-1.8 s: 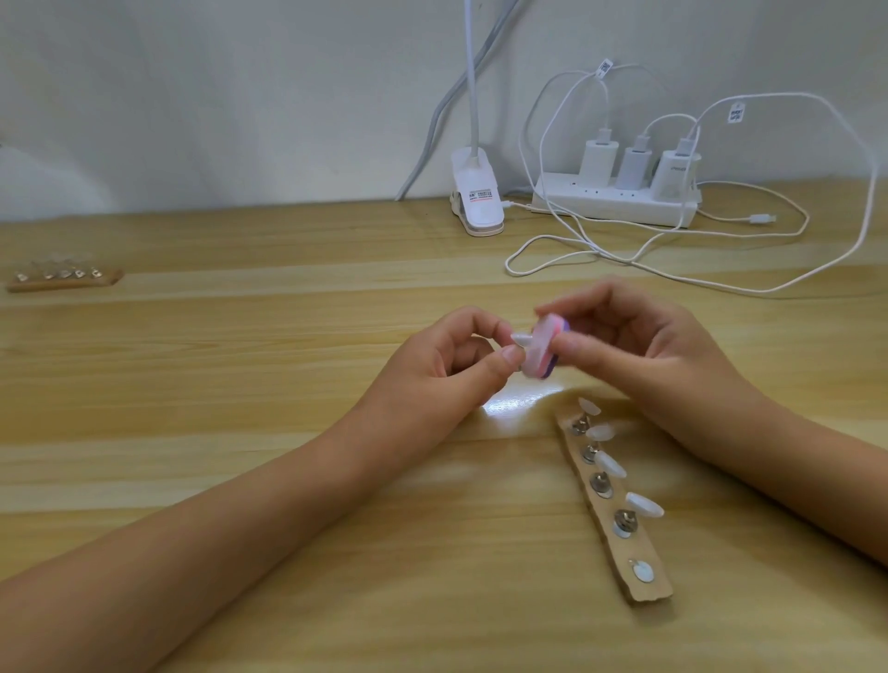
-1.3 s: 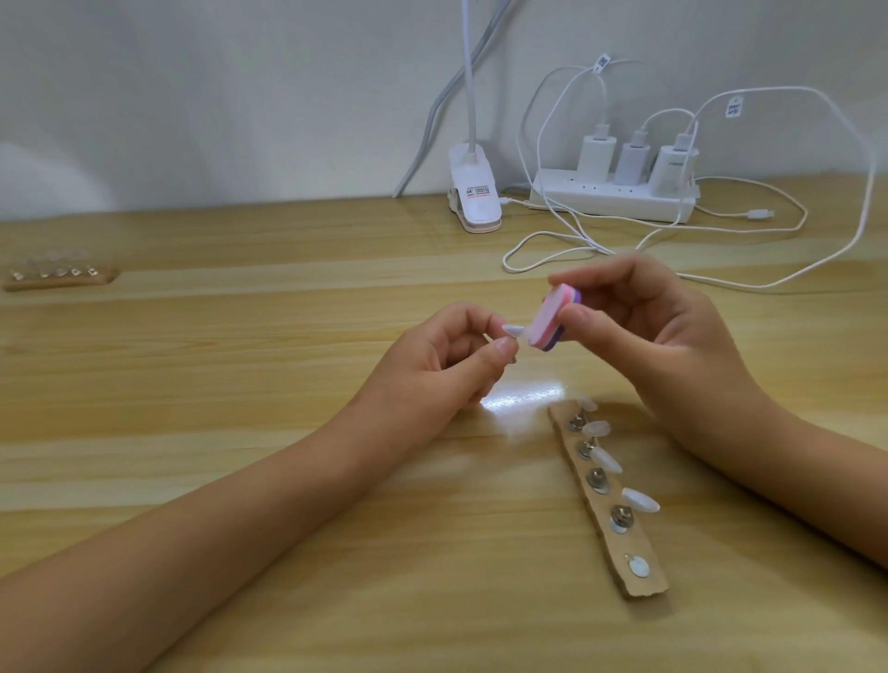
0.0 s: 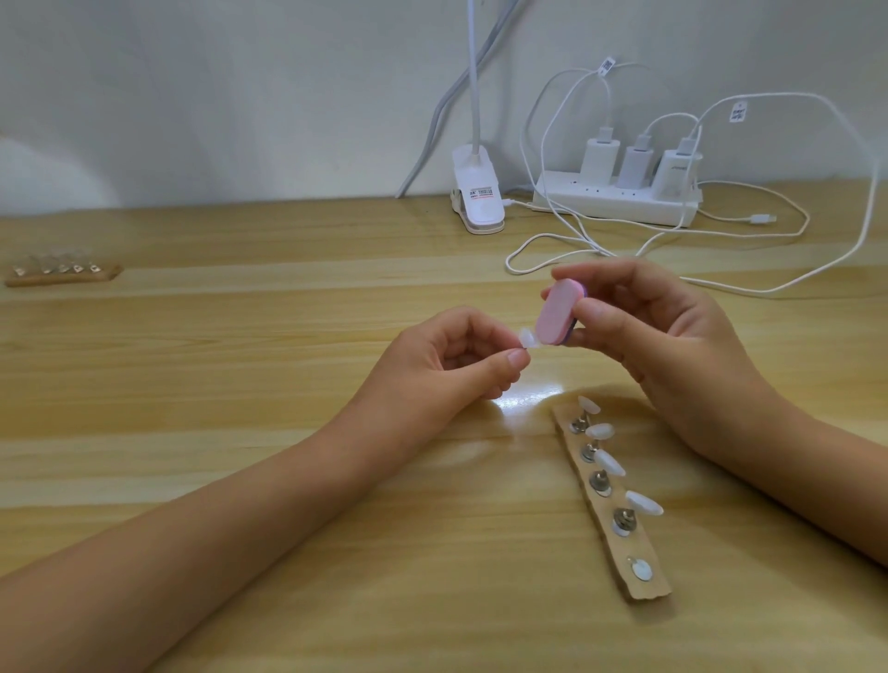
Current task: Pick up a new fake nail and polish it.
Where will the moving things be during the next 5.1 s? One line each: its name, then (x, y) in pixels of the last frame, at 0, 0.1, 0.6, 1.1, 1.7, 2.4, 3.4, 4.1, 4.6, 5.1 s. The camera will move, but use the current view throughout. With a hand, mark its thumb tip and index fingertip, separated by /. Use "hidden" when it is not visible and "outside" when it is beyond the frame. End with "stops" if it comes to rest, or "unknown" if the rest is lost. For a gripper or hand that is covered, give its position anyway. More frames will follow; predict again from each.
pink and purple nail buffer: (559, 312) (547, 335) (571, 305) (559, 317) (546, 340) (549, 337) (545, 333) (543, 336) (545, 336) (544, 345)
right hand: (580, 316)/(554, 281) (570, 328)/(540, 296) (590, 298)/(575, 272) (573, 322)/(555, 290) (563, 333)/(547, 304) (564, 328)/(542, 299) (564, 327)/(537, 288) (560, 330)/(530, 298) (560, 336)/(537, 308) (560, 338)/(546, 308)

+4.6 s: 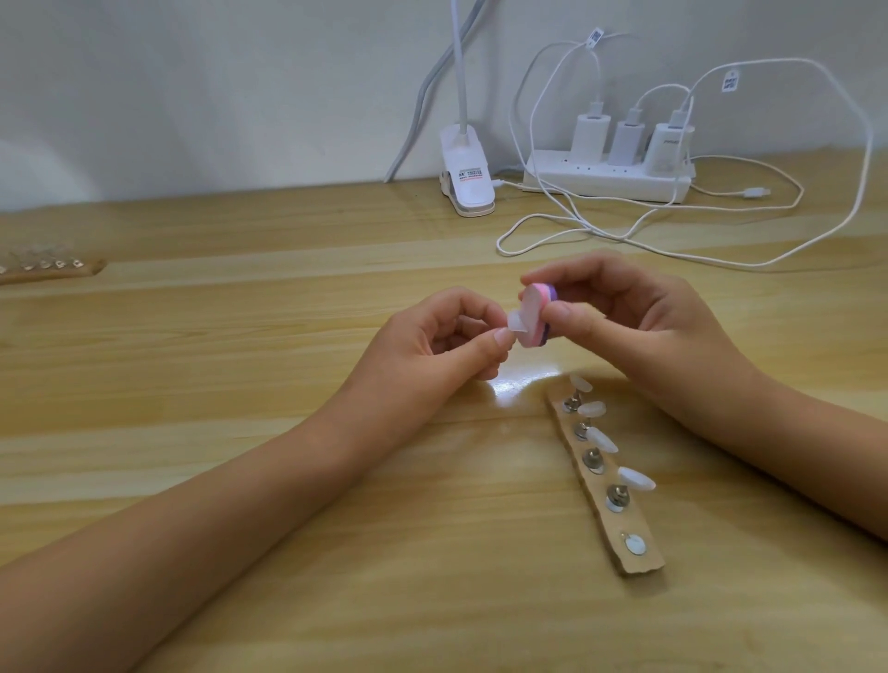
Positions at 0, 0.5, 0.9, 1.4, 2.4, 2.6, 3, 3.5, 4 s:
pink and purple nail buffer: (536, 315) (534, 325) (531, 328) (533, 325) (531, 314) (526, 330) (545, 325) (536, 320) (557, 300)
left hand: (509, 338)/(510, 334) (510, 339)/(509, 334) (508, 336)/(507, 331) (507, 339)/(508, 335) (511, 340)/(516, 342) (507, 330)/(512, 332) (519, 337)/(518, 337) (521, 342)/(521, 346) (522, 347)/(516, 354)
right hand: (550, 314)/(527, 287) (550, 317)/(536, 287) (545, 318)/(534, 290) (550, 314)/(525, 283) (534, 330)/(527, 298) (530, 338)/(522, 307) (542, 327)/(536, 285) (532, 333)/(522, 298) (548, 299)/(544, 273)

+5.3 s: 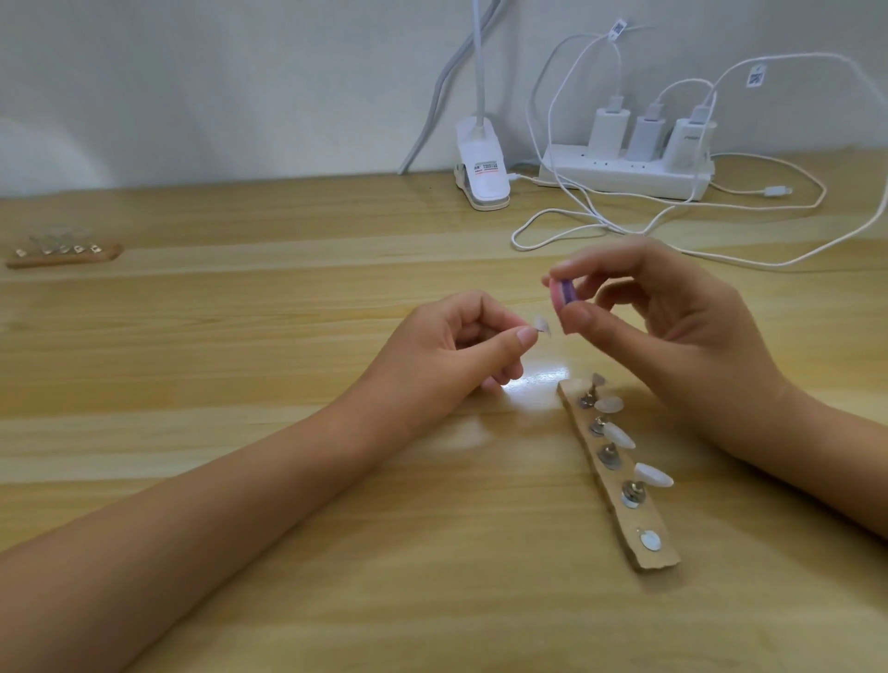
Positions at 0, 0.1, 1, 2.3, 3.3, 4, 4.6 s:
pink and purple nail buffer: (563, 298) (550, 319) (560, 297) (546, 315) (544, 318) (550, 314) (545, 321)

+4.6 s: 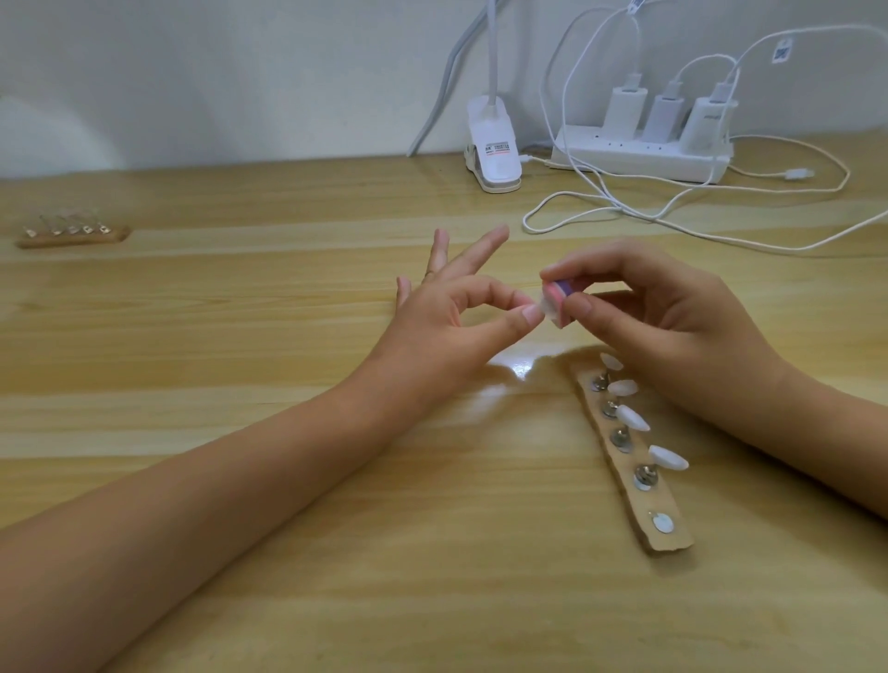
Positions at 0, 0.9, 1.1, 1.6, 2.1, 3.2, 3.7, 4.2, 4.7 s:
translucent white fake nail: (548, 307) (546, 308) (547, 310) (547, 305) (546, 302) (537, 294) stops
left hand: (539, 317)/(539, 323) (536, 313)/(538, 316) (537, 315)/(537, 320) (534, 312)/(536, 312) (532, 308)/(532, 312) (532, 300)/(534, 304) stops
right hand: (564, 292)/(549, 271) (571, 300)/(544, 265) (568, 299)/(538, 266) (573, 299)/(547, 268) (564, 307)/(545, 277) (561, 301)/(542, 274) (555, 306)/(535, 285) (557, 307)/(542, 275) (552, 318)/(545, 292)

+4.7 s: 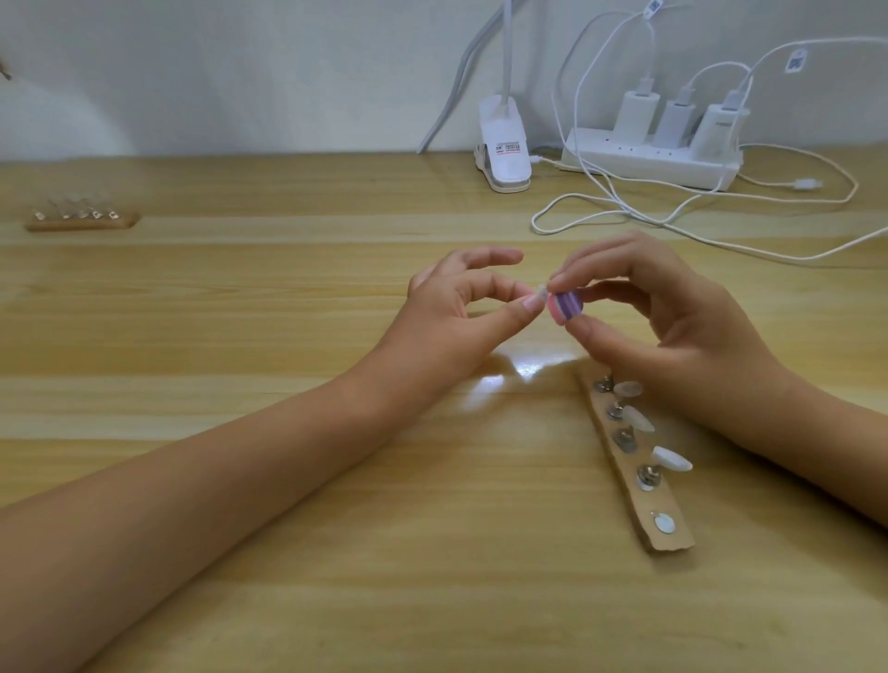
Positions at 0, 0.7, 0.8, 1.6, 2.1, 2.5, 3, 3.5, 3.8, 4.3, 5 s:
pink and purple nail buffer: (565, 305) (571, 291) (567, 297) (564, 299) (565, 297) (564, 297) (571, 285) (571, 296) (566, 309) (575, 290) (582, 285)
right hand: (561, 318)/(554, 292) (577, 299)/(566, 279) (581, 301)/(567, 281) (567, 302)/(557, 284) (566, 305)/(551, 282) (572, 315)/(555, 285) (573, 295)/(574, 273) (567, 301)/(568, 280) (566, 315)/(558, 273) (585, 288)/(579, 271) (588, 282)/(582, 274)

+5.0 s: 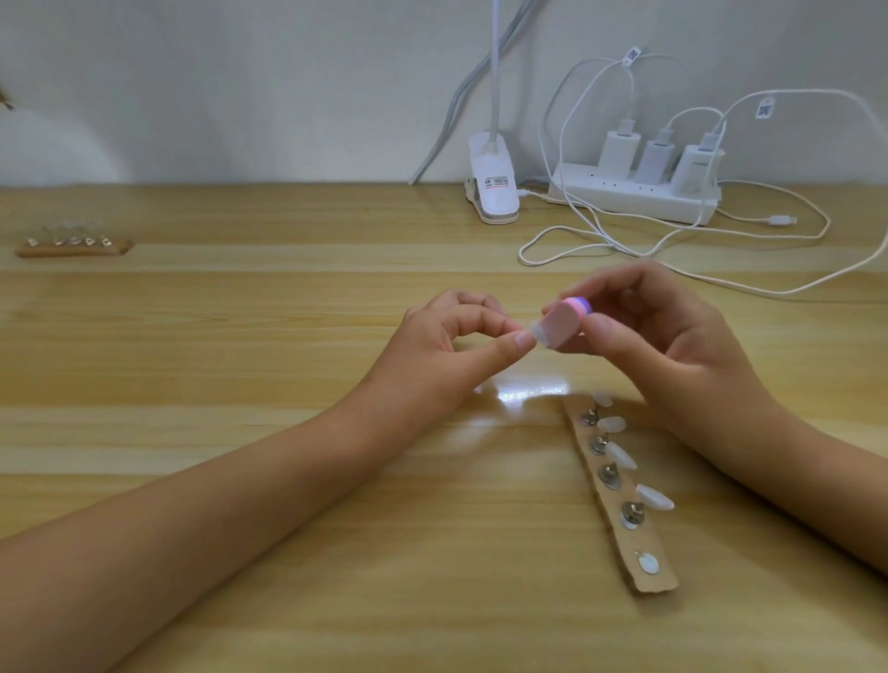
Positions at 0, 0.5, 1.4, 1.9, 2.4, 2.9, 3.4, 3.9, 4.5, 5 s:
pink and purple nail buffer: (565, 322) (556, 323) (557, 323) (555, 329) (549, 333) (559, 326) (556, 334) (554, 332) (565, 325) (552, 342)
right hand: (571, 319)/(566, 311) (568, 314)/(555, 280) (577, 326)/(542, 300) (574, 326)/(541, 300) (576, 327)/(536, 302) (575, 323)/(539, 302) (570, 332)/(534, 311) (570, 335)/(532, 312) (562, 333)/(542, 307) (547, 352)/(547, 331)

